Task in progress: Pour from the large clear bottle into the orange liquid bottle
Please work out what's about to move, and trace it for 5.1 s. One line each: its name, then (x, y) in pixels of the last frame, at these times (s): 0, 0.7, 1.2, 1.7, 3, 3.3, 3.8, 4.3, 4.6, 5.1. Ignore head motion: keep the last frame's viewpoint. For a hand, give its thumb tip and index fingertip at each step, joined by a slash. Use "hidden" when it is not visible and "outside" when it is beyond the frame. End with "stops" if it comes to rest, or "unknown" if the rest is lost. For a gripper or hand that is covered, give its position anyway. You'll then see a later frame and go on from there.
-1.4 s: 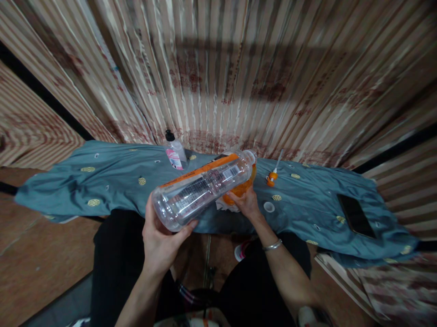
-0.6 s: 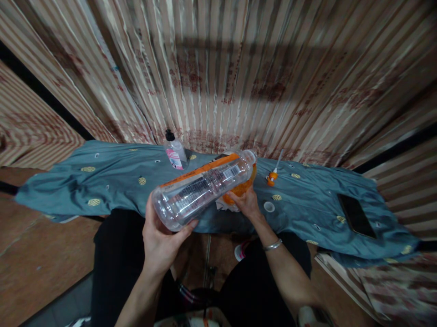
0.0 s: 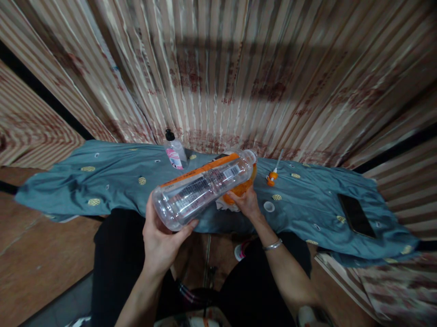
left hand: (200, 217)/(164, 186) (198, 217)/(164, 187) (199, 218)/(164, 187) (199, 218)/(164, 186) (199, 217)/(164, 187) (199, 216)/(167, 187) (197, 214)/(171, 191) (196, 214)/(163, 187) (195, 212)/(171, 191) (197, 212)/(181, 196)

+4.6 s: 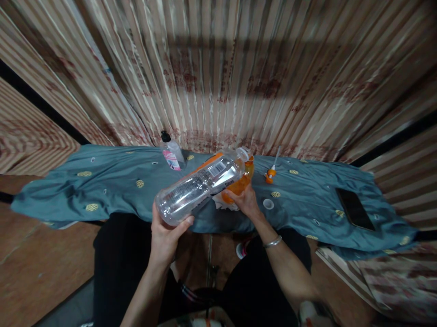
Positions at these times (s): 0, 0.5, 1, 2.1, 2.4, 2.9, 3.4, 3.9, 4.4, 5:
large clear plastic bottle with orange label: (201, 186) (204, 186) (204, 186) (207, 187) (204, 187) (201, 187) (195, 188) stops
left hand: (193, 214)/(169, 193) (195, 213)/(179, 197) (190, 208)/(185, 199) (191, 208)/(189, 200) (191, 209)/(184, 199) (190, 211)/(176, 198) (187, 209)/(166, 189) (186, 212)/(161, 190) (183, 212)/(153, 188) (183, 209)/(150, 184)

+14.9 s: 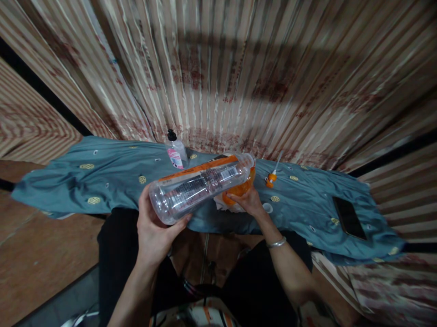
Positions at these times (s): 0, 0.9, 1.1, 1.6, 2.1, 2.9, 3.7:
large clear plastic bottle with orange label: (199, 188) (200, 188) (200, 188) (200, 188) (200, 187) (202, 186) (208, 186)
left hand: (192, 211)/(158, 182) (193, 212)/(159, 182) (193, 212)/(159, 182) (193, 212)/(159, 182) (194, 212)/(159, 182) (194, 211)/(164, 185) (200, 210)/(182, 191)

